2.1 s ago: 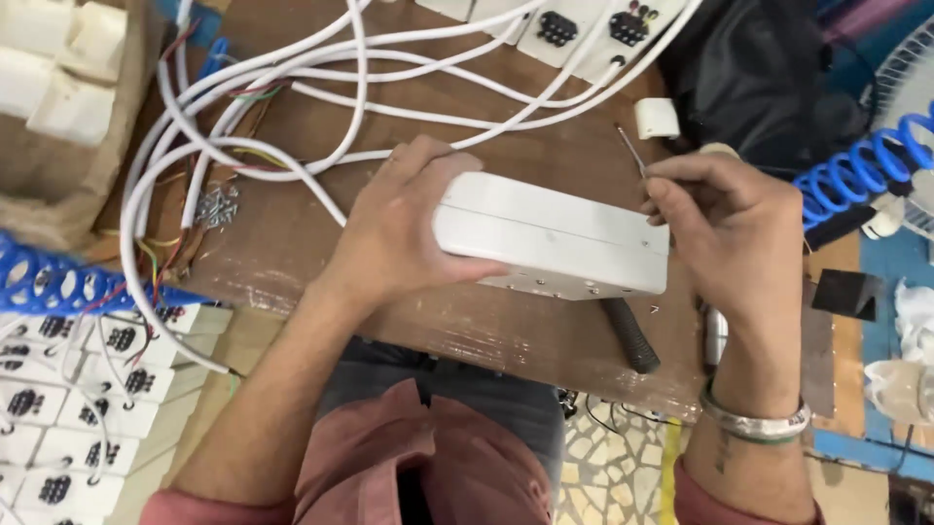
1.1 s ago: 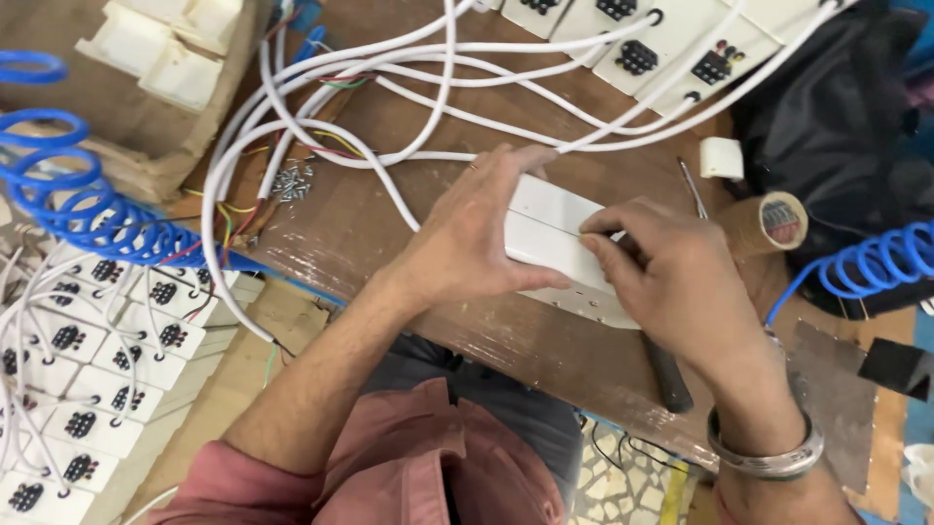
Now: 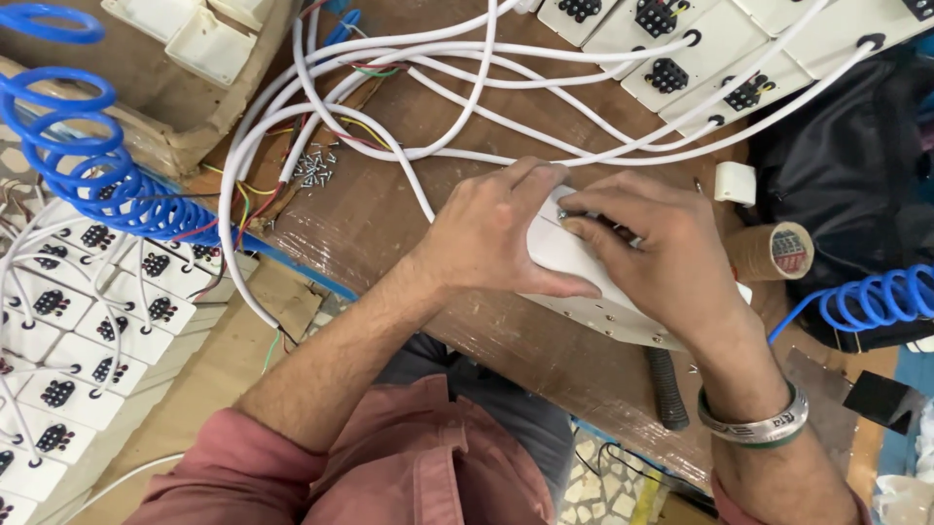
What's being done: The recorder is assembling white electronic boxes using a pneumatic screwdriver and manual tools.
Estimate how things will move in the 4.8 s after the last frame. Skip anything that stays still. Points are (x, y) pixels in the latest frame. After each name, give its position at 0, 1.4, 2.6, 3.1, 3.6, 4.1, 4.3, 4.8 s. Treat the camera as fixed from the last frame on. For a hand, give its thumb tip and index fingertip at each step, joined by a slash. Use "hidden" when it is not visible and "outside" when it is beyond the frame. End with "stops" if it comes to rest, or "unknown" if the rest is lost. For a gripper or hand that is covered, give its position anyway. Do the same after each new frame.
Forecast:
white electronic box with cable: (598, 277) (595, 277) (606, 265) (634, 279) (604, 256) (600, 262) stops
silver pneumatic screwdriver: hidden hidden (752, 398) (893, 325) (807, 74) (808, 91) (806, 95) (792, 103)
small silver screw: (562, 214) (556, 216) (531, 201) (540, 199) (550, 196) stops
left hand: (587, 284)/(560, 172) (591, 283)/(560, 171) (552, 265)/(542, 162) (559, 234)/(557, 205) (539, 207)/(548, 190) stops
right hand: (577, 234)/(566, 207) (572, 226)/(569, 206) (727, 416)/(773, 425) outside (646, 96)/(702, 12) (648, 107)/(696, 28) (654, 109)/(705, 30) (638, 122)/(685, 44)

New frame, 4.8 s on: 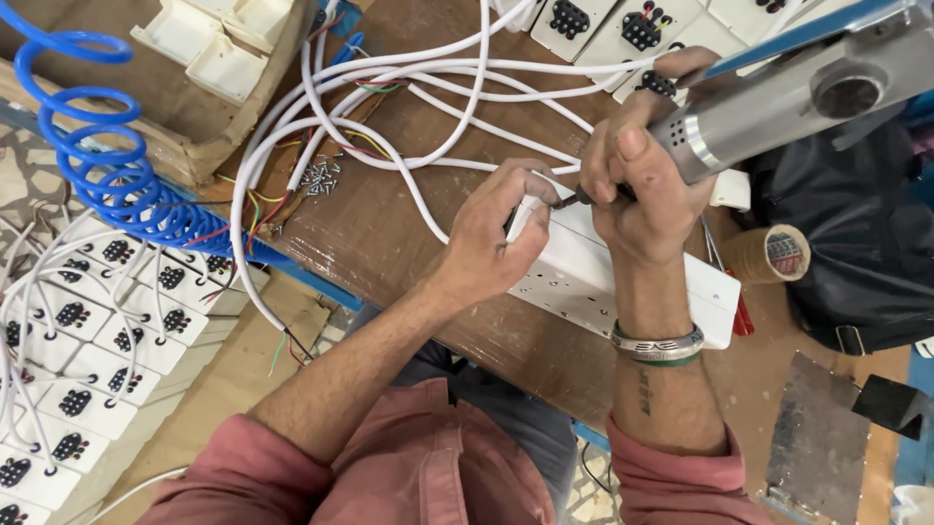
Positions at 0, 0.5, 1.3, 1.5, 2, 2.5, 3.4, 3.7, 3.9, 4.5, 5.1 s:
silver pneumatic screwdriver: (766, 114) (773, 112) (762, 126) (764, 135) (761, 153) (749, 159) (750, 142) (747, 145) (740, 144) (735, 148) (730, 147)
right hand: (629, 135)/(669, 63) (622, 131)/(676, 67) (614, 143)/(676, 93) (613, 144)/(678, 77) (611, 153)/(675, 122) (602, 158)/(669, 110) (605, 162)/(659, 123) (606, 159)/(665, 123) (596, 161)/(653, 86) (598, 165)/(660, 123) (590, 165)/(648, 91)

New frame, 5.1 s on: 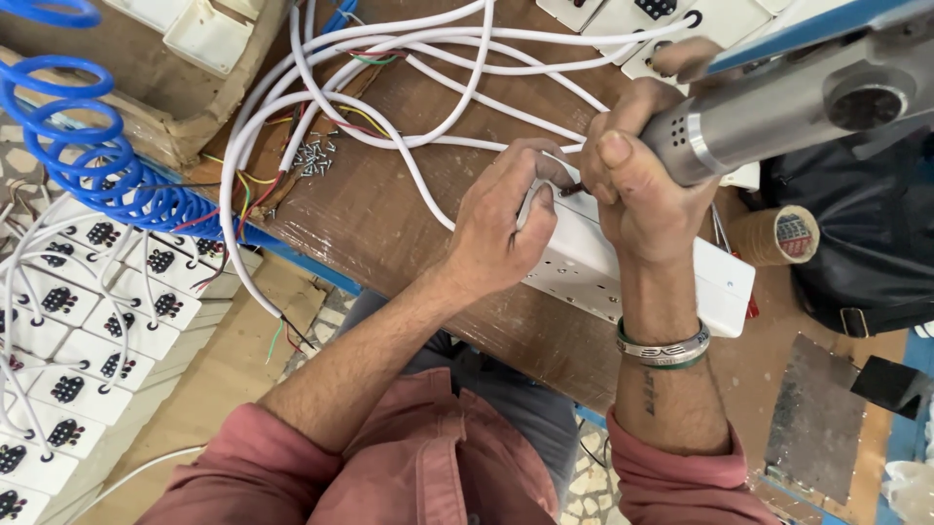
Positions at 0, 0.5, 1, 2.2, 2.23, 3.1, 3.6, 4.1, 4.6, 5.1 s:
white electronic box with cable: (609, 260) (612, 260) (620, 260) (614, 280) (616, 290) (561, 328) (596, 282) (593, 278) (598, 279) (586, 273)
silver pneumatic screwdriver: (771, 117) (786, 120) (795, 105) (890, 344) (872, 367) (832, 424) stops
small silver screw: (562, 193) (563, 195) hidden (552, 241) (552, 241) hidden hidden hidden hidden hidden
left hand: (544, 200)/(560, 185) (545, 199)/(560, 186) (544, 200)/(567, 176) (515, 303)/(531, 181) (513, 310)/(535, 193) (495, 342)/(463, 259) (486, 278)/(459, 137) (649, 359)/(652, 246) (644, 360)/(642, 246) (649, 358)/(633, 241)
right hand: (603, 140)/(671, 55) (614, 141)/(684, 95) (607, 146)/(672, 98) (795, 346)/(872, 339) (790, 366)/(861, 365) (615, 414)/(637, 354) (632, 384)/(710, 309) (661, 376)/(711, 305) (727, 371)/(728, 297) (747, 331)/(707, 292)

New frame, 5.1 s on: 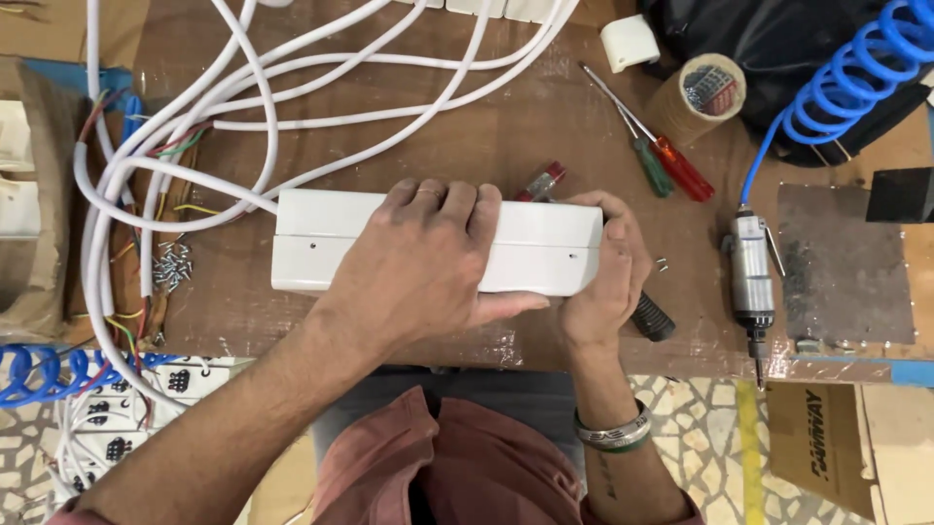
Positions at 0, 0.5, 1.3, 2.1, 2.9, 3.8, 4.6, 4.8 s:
white electronic box with cable: (438, 245) (416, 237) (422, 230) (435, 227) stops
small silver screw: (661, 261) (661, 261) (669, 259) (568, 201) (566, 198) (568, 201) (566, 200) (561, 198)
left hand: (539, 300)/(473, 190) (558, 256)/(476, 172) (569, 241)/(487, 150) (575, 245)/(498, 150) stops
right hand: (620, 230)/(577, 203) (578, 198)/(546, 161) (674, 271)/(678, 252) (584, 211)/(582, 195) (582, 211)/(581, 189) (578, 218)/(585, 175) (579, 219)/(573, 187) (579, 208)/(577, 194)

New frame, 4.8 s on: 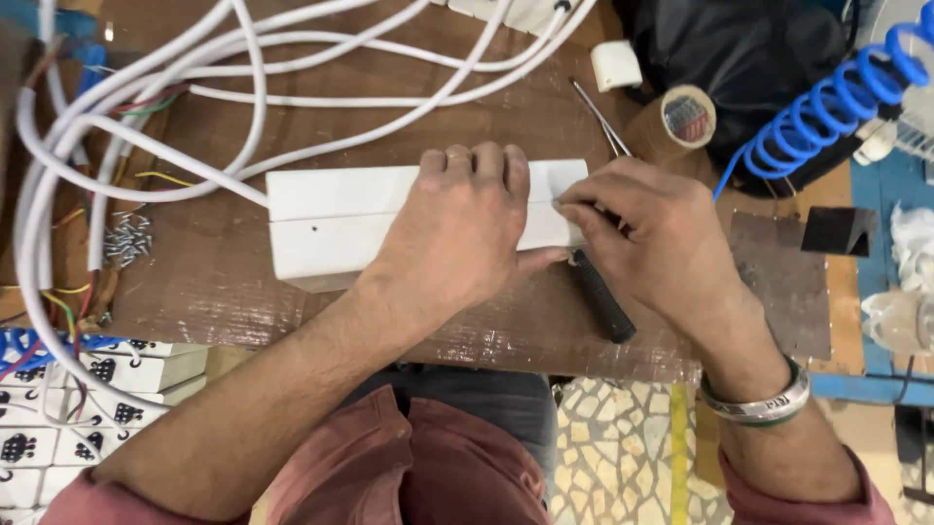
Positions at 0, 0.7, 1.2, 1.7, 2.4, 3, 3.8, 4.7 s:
silver pneumatic screwdriver: hidden (708, 259) (793, 23) (722, 10) (705, 36) (678, 83) (672, 86) (687, 69)
right hand: (572, 214)/(572, 200) (693, 269)/(730, 277) (701, 48)/outside (637, 32)/outside (624, 101)/outside (559, 167)/(570, 68) (560, 169)/(562, 77) (565, 150)/(589, 47)

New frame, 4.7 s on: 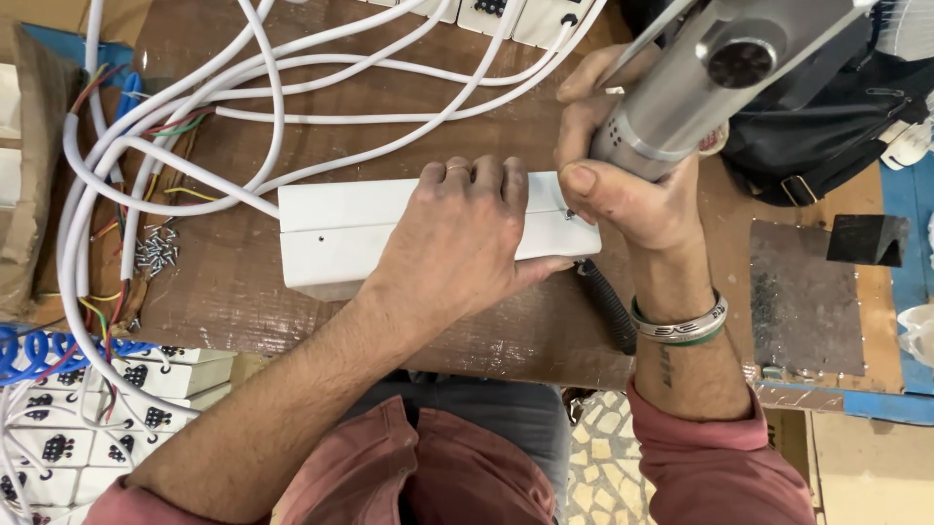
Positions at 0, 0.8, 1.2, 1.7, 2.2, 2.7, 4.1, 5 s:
silver pneumatic screwdriver: (686, 95) (679, 100) (679, 101) (660, 111) (676, 103) (674, 104) (683, 99) (720, 290)
right hand: (566, 175)/(587, 77) (559, 181)/(582, 102) (560, 181)/(590, 104) (547, 189)/(574, 114) (559, 178)/(588, 84) (558, 178)/(608, 68) (557, 170)/(605, 107) (705, 321)/(753, 295)

